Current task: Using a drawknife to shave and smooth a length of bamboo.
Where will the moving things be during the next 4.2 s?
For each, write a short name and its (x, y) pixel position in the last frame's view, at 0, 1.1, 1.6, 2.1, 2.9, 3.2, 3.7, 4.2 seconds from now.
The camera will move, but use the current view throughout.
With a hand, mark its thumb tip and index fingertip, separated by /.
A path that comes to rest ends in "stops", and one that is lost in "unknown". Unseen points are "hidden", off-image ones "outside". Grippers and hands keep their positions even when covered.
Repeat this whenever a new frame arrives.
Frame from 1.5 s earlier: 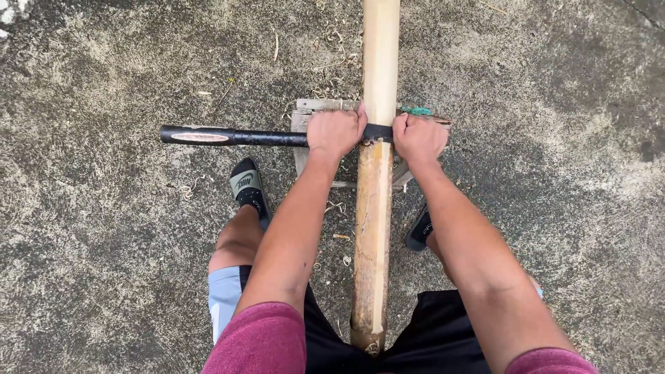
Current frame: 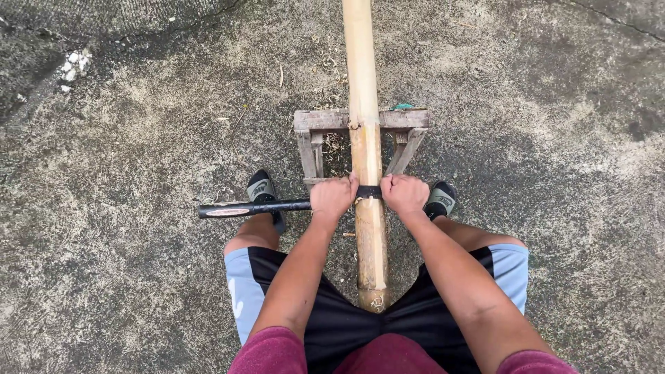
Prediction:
long black-handled knife: (310, 203) (309, 226) (308, 237) (305, 242) (304, 247) (303, 242) (304, 245) (304, 211)
left hand: (353, 175)/(343, 191) (357, 201)/(346, 213) (356, 213)/(345, 224) (354, 223)/(343, 234) (353, 235)/(340, 247) (354, 230)/(340, 242) (353, 228)/(340, 240) (350, 187)/(340, 202)
right hand: (389, 173)/(393, 185) (393, 203)/(397, 214) (383, 222)/(393, 233) (377, 252)/(388, 244) (372, 264)/(383, 259) (372, 261)/(385, 258) (374, 259)/(385, 255) (377, 188)/(386, 201)

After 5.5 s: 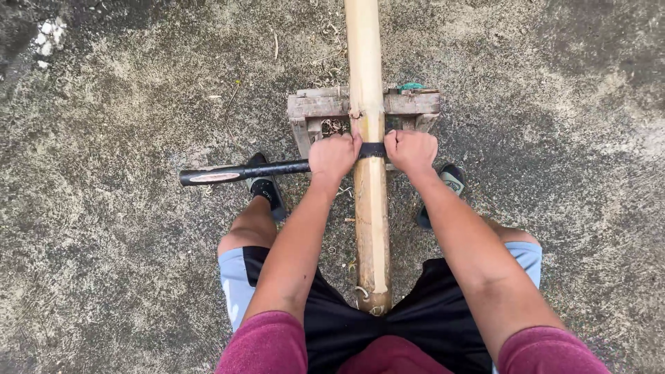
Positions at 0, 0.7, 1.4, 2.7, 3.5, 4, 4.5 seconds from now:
long black-handled knife: (306, 164) (309, 209) (314, 252) (327, 195) (325, 154) (325, 180) (328, 216)
left hand: (357, 132)/(346, 149) (361, 184)/(349, 198) (366, 228)/(354, 238) (372, 166)/(363, 181) (368, 118)/(360, 136) (365, 148)/(358, 166) (369, 187)/(361, 202)
right hand: (390, 130)/(396, 143) (395, 185)/(400, 197) (400, 230)/(404, 241) (405, 165)/(414, 178) (405, 112)/(414, 128) (404, 145)/(412, 158) (407, 188)/(416, 201)

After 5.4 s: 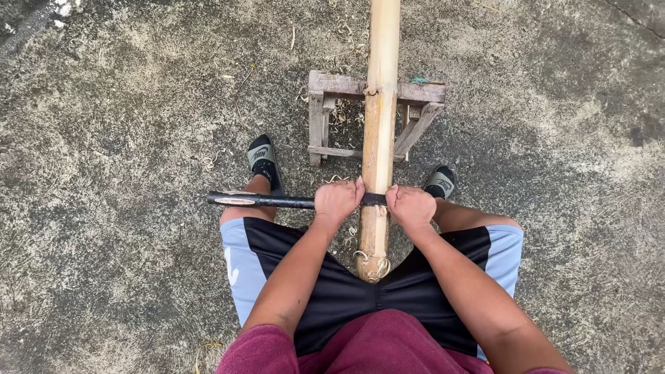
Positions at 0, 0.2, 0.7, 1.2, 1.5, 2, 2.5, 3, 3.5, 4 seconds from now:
long black-handled knife: (317, 203) (316, 209) (316, 221) (320, 196) (323, 145) (323, 86) (323, 102) (319, 140) (314, 180) (312, 215)
left hand: (361, 180)/(350, 194) (361, 188)/(349, 201) (363, 208)/(351, 219) (367, 178)/(356, 195) (368, 118)/(358, 136) (365, 54)/(354, 73) (358, 71)/(348, 91) (357, 112)/(348, 129) (355, 154)/(345, 170) (356, 194)/(345, 207)
right hand: (395, 185)/(399, 199) (394, 194)/(398, 209) (393, 219)/(398, 236) (397, 186)/(403, 203) (398, 120)/(404, 136) (396, 54)/(402, 71) (390, 70)/(398, 86) (391, 111)/(397, 129) (390, 156)/(394, 171) (388, 200)/(393, 216)

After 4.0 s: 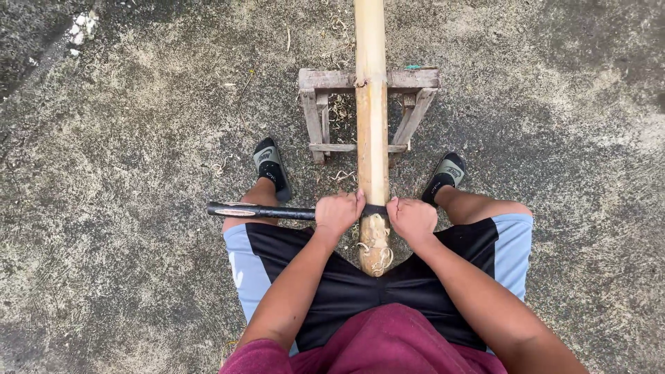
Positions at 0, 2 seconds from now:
long black-handled knife: (318, 214) (326, 123)
right hand: (394, 197)/(399, 213) (403, 114)/(407, 135)

